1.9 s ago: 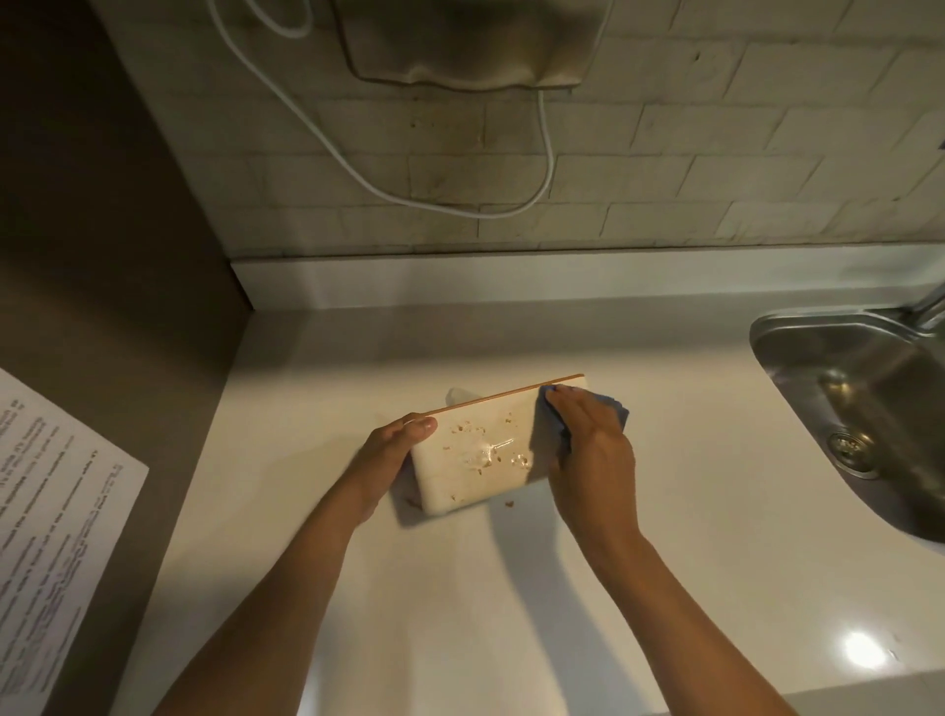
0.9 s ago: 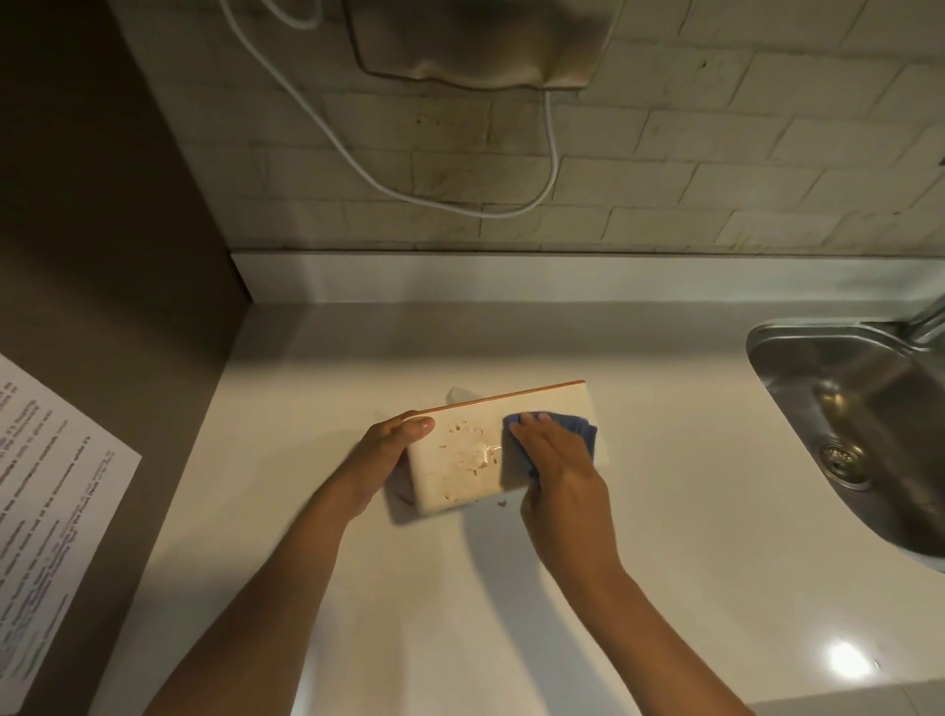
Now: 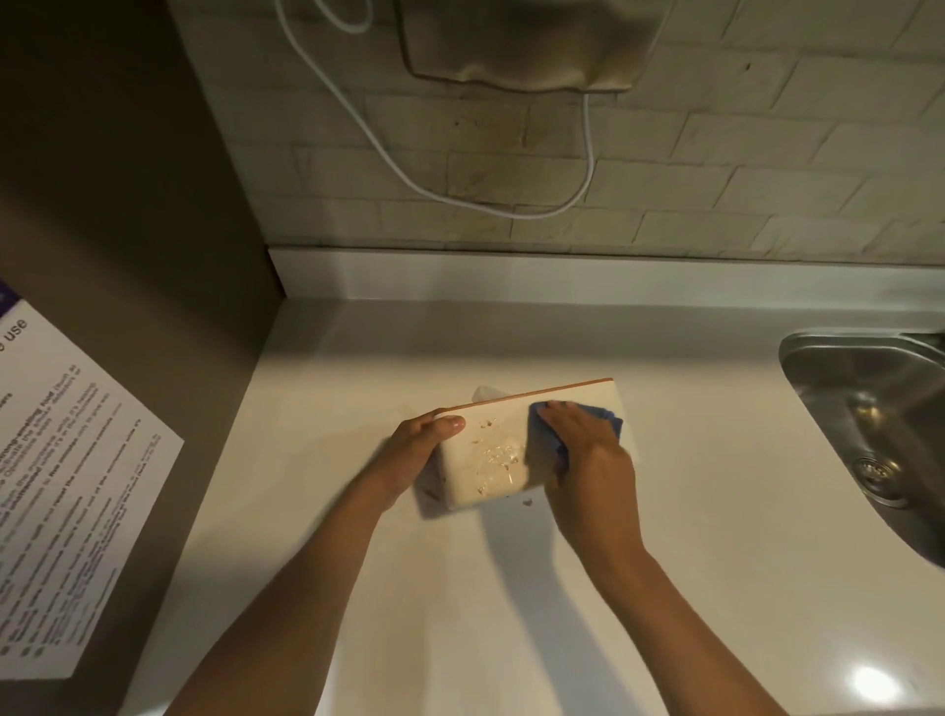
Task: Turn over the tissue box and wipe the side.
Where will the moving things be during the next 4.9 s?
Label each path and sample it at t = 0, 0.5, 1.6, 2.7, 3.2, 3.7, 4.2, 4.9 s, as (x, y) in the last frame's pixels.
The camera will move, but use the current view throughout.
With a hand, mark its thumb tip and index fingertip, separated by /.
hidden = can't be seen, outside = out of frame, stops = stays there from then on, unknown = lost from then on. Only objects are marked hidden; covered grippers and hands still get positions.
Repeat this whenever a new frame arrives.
blue cloth: (585, 425) (568, 417) (558, 422) (526, 450) (521, 450) (518, 446) (521, 447) (518, 463)
right hand: (551, 454)/(540, 416) (535, 448)/(523, 405) (535, 452)/(512, 419) (522, 491)/(486, 452) (535, 480)/(500, 445) (529, 467)/(499, 444) (507, 487)/(472, 462) (507, 506)/(470, 471)

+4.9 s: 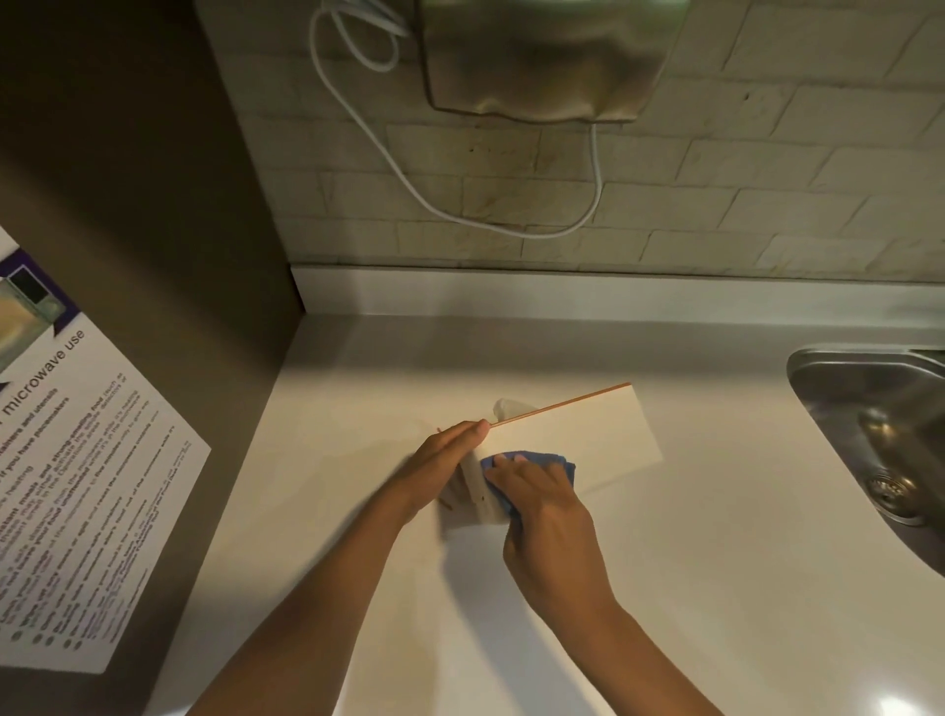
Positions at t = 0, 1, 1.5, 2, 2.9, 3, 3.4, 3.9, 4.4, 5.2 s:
blue cloth: (532, 471) (535, 494) (559, 498) (573, 501) (544, 466) (534, 478) (531, 485) (560, 459) (523, 458) (570, 445)
left hand: (488, 422)/(501, 432) (507, 447)/(505, 422) (507, 443)/(504, 420) (505, 436)/(495, 408) (506, 434)/(496, 407) (506, 433)/(494, 409) (509, 438)/(500, 408) (478, 412)/(491, 420) (484, 416)/(496, 434) (505, 437)/(511, 429)
right hand: (522, 513)/(486, 478) (562, 523)/(514, 471) (557, 555)/(525, 508) (576, 553)/(537, 505) (519, 509)/(496, 468) (521, 532)/(490, 490) (517, 538)/(480, 506) (555, 487)/(523, 457) (499, 496)/(468, 467) (582, 462)/(550, 427)

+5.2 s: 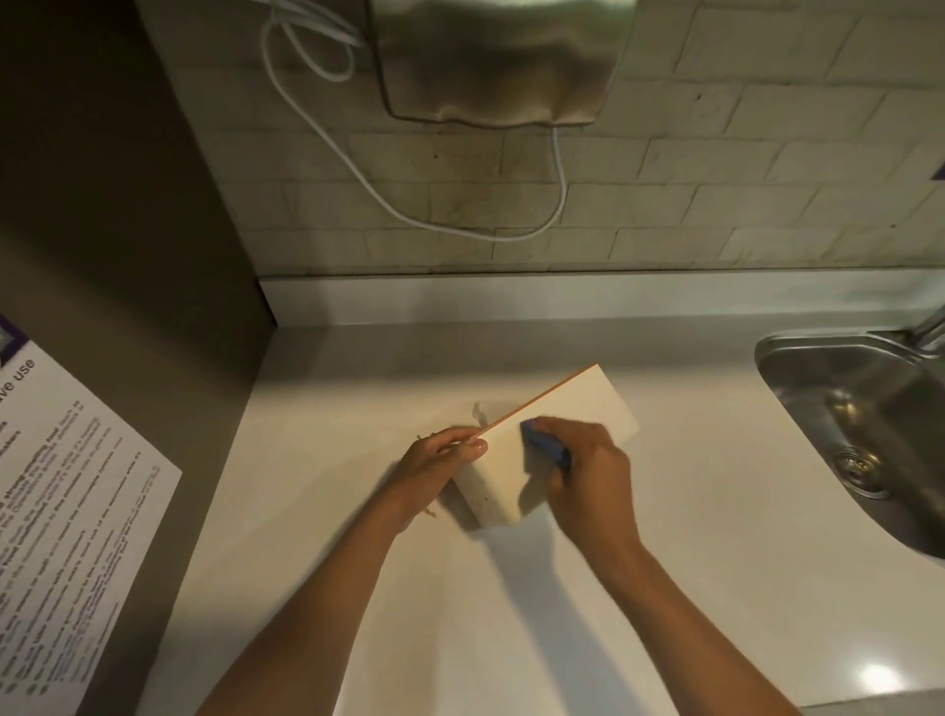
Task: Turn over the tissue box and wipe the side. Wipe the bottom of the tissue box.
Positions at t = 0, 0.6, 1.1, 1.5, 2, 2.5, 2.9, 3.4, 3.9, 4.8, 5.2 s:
cream tissue box with wooden lid: (537, 444) (539, 447) (541, 450) (540, 452) (535, 457) (533, 456) (538, 462) (541, 466) (522, 453) (503, 437) (510, 433)
blue cloth: (546, 444) (526, 441) (561, 438) (558, 442) (584, 450) (601, 462) (612, 459) (595, 466) (641, 476) (591, 499) (600, 486)
left hand: (483, 441)/(489, 432) (485, 441)/(488, 435) (485, 449)/(489, 436) (485, 451)/(489, 435) (475, 454)/(483, 436) (476, 454)/(484, 437) (481, 461)/(491, 441) (487, 460)/(490, 437) (488, 413)/(477, 417) (561, 378)/(503, 388) (552, 392)/(509, 379)
right hand: (560, 460)/(527, 428) (515, 475)/(490, 450) (559, 446)/(532, 424) (549, 468)/(529, 438) (590, 460)/(557, 434) (612, 475)/(576, 444) (620, 482)/(586, 446) (608, 486)/(578, 443) (649, 480)/(637, 440) (546, 497)/(574, 369) (545, 490)/(554, 371)

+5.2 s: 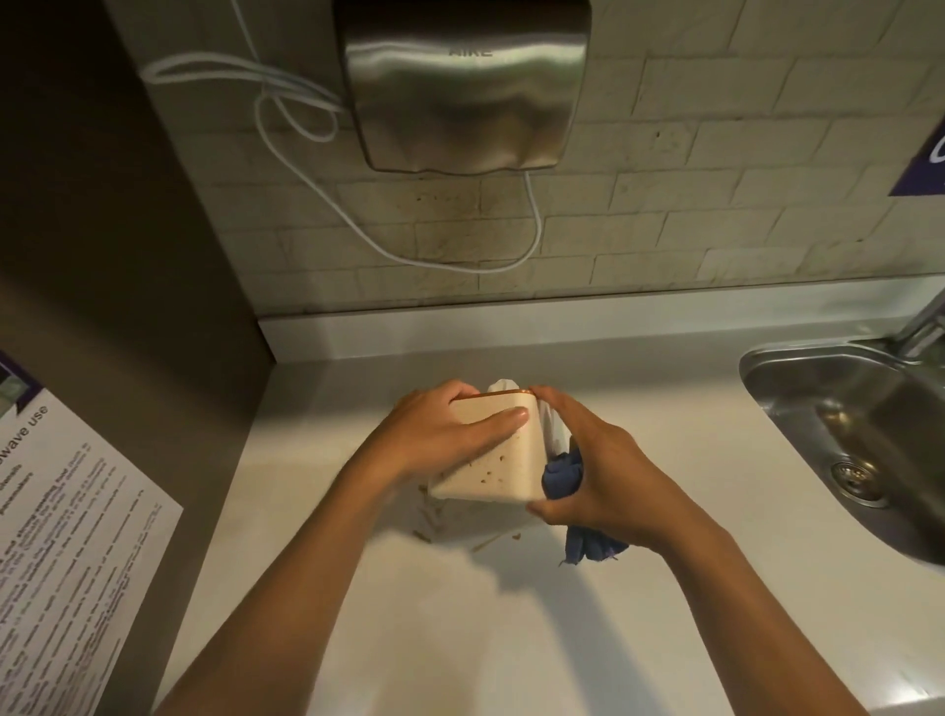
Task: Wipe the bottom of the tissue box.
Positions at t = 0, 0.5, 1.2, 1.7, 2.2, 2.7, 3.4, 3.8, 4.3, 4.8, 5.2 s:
cream tissue box with wooden lid: (490, 455) (509, 440) (526, 440) (523, 441) (524, 438) (525, 440) (525, 437) (524, 435) (529, 440) (526, 442) (521, 437)
blue cloth: (576, 502) (608, 484) (609, 466) (596, 466) (585, 435) (594, 440) (605, 448) (571, 455) (610, 452) (601, 431) (572, 420)
left hand: (524, 414)/(490, 404) (495, 485)/(470, 378) (520, 502)/(489, 392) (523, 504)/(487, 393) (526, 494)/(486, 389) (528, 498)/(486, 391) (528, 498)/(489, 391) (525, 491)/(485, 388) (527, 507)/(485, 396) (525, 508)/(492, 399) (524, 500)/(491, 395)
right hand: (525, 509)/(528, 394) (567, 475)/(578, 379) (598, 464)/(604, 423) (595, 490)/(598, 431) (575, 470)/(563, 427) (564, 486)/(547, 432) (572, 495)/(566, 442) (550, 501)/(527, 460) (619, 428)/(608, 410) (600, 436)/(593, 400) (568, 439)/(561, 395)

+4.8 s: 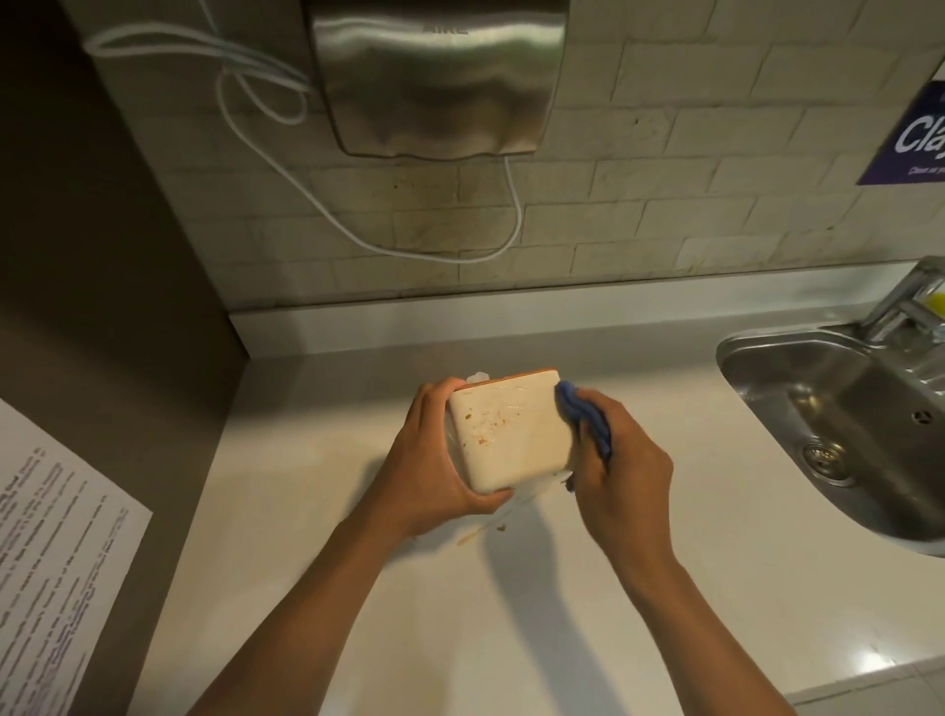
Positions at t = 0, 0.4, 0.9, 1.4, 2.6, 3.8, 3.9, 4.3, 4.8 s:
blue cloth: (585, 421) (556, 410) (529, 392) (522, 384) (537, 393) (537, 427) (539, 402) (529, 422) (525, 423)
left hand: (510, 500)/(474, 391) (508, 492)/(474, 387) (510, 482)/(466, 377) (508, 481)/(469, 381) (517, 477)/(463, 378) (524, 482)/(472, 383) (525, 478)/(470, 379) (527, 479)/(477, 379) (519, 480)/(472, 378)
right hand: (583, 425)/(576, 390) (552, 430)/(545, 386) (524, 431)/(509, 385) (495, 421)/(468, 383) (511, 408)/(495, 395) (553, 455)/(510, 442) (540, 430)/(501, 409) (530, 478)/(494, 472) (533, 478)/(481, 463)

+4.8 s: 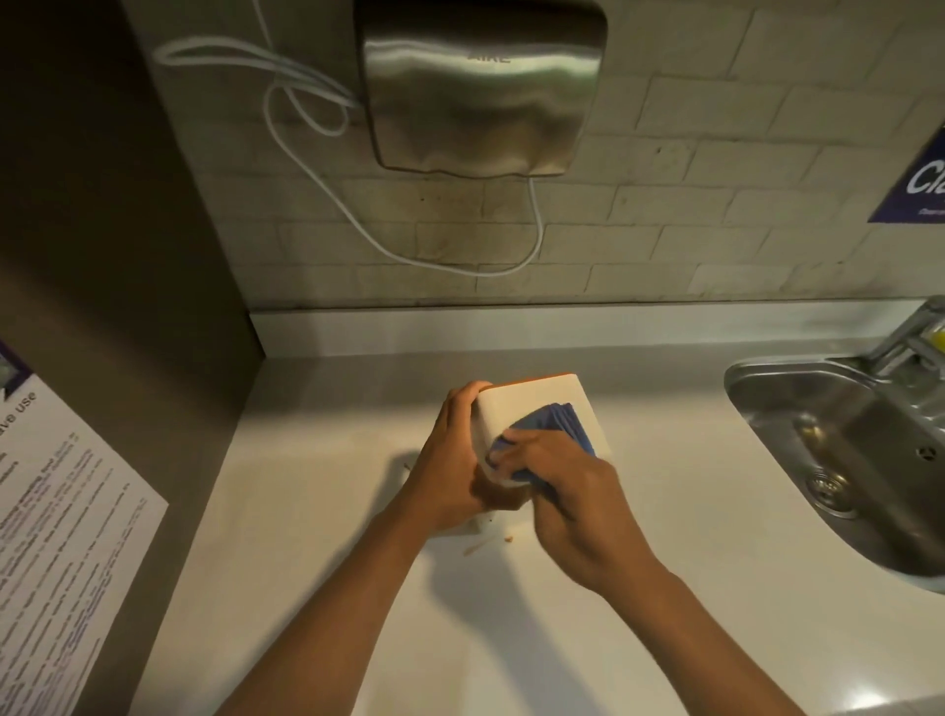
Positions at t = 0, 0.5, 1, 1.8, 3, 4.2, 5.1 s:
cream tissue box with wooden lid: (534, 434) (536, 432) (532, 447) (479, 450) (498, 457) stops
blue cloth: (545, 435) (520, 448) (630, 484) (602, 509) (591, 535) (590, 464) (588, 465)
left hand: (534, 492)/(491, 389) (522, 467)/(497, 400) (531, 498)/(482, 394) (543, 496)/(545, 406) (453, 508)/(438, 381) (457, 515)/(446, 424) (452, 523)/(439, 428)
right hand: (551, 490)/(501, 472) (533, 484)/(485, 447) (640, 488)/(635, 445) (621, 481)/(621, 430) (559, 506)/(572, 429) (586, 476)/(589, 442) (556, 497)/(554, 446)

